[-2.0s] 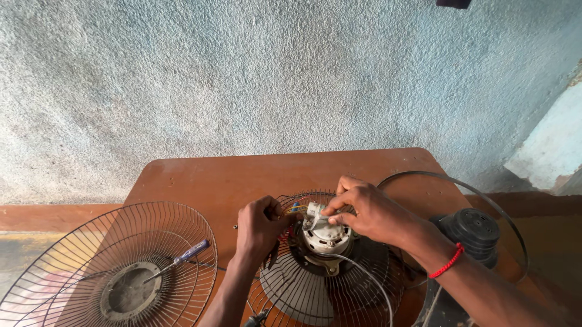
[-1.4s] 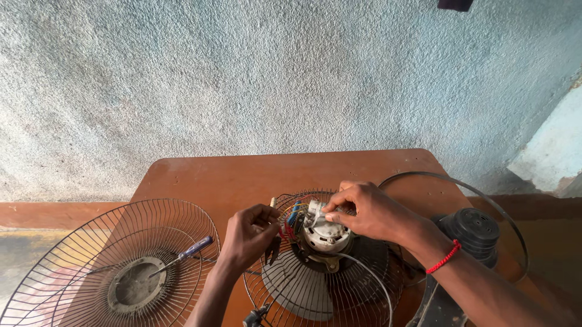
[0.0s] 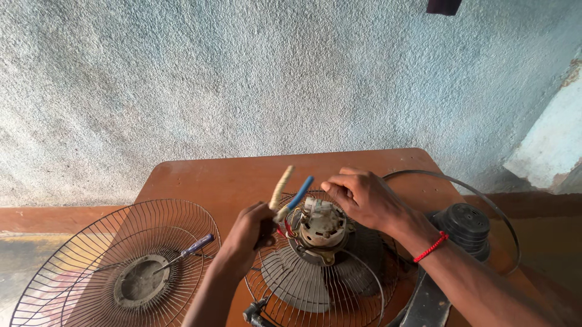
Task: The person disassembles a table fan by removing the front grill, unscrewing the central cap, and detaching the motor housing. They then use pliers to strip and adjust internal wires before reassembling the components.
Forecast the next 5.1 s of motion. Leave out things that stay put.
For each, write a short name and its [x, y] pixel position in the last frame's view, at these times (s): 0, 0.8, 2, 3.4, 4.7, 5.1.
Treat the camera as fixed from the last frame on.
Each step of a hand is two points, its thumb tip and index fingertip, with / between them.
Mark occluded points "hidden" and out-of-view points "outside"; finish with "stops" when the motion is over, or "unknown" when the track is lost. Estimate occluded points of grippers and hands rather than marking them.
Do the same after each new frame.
pliers with blue and cream handles: [283, 209] [307, 192] [307, 192] [302, 193] [304, 193] [315, 171]
left hand: [270, 213]/[277, 217] [298, 175]/[299, 162] [316, 208]/[301, 172] [292, 194]/[295, 172] [316, 187]/[323, 189] [318, 181]/[324, 180]
right hand: [325, 188]/[333, 191] [323, 186]/[332, 188] [318, 191]/[323, 188] [283, 152]/[286, 165] [283, 164]/[299, 164] [292, 162]/[303, 158]

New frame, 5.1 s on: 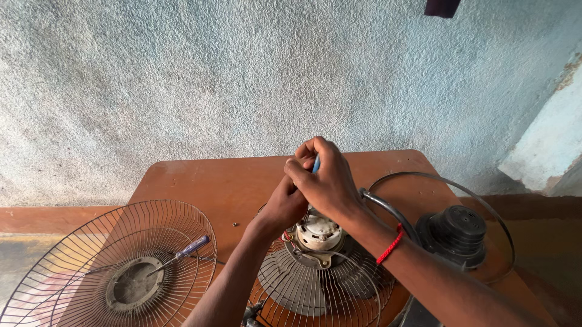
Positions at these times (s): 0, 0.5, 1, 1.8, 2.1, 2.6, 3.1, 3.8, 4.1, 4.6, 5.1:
pliers with blue and cream handles: [314, 173] [311, 161] [302, 193] [300, 194] [302, 175] [240, 217] [244, 221] [252, 223] [271, 208] [329, 191] [336, 182]
left hand: [317, 183]/[322, 182] [338, 189]/[333, 171] [315, 193]/[308, 177] [304, 195]/[306, 194] [301, 173]/[309, 164] [244, 204]/[248, 213] [247, 232]/[234, 226] [265, 218]/[250, 226] [285, 203]/[278, 208] [313, 203]/[316, 191] [294, 222]/[298, 214]
right hand: [291, 164]/[302, 160] [291, 153]/[306, 145] [288, 152]/[286, 151] [291, 168]/[292, 163] [322, 116]/[300, 137] [299, 200]/[300, 196] [297, 222]/[300, 212] [312, 217]/[301, 226] [293, 184]/[295, 190] [315, 163]/[307, 177] [327, 187]/[339, 190]

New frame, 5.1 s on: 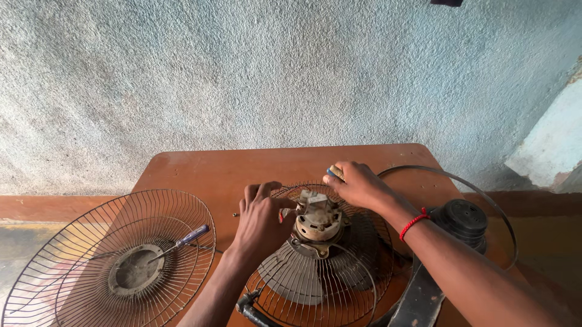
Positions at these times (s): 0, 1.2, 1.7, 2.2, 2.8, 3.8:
pliers with blue and cream handles: [335, 174] [333, 187] stops
right hand: [325, 179]/[338, 182] [327, 193]/[336, 193] stops

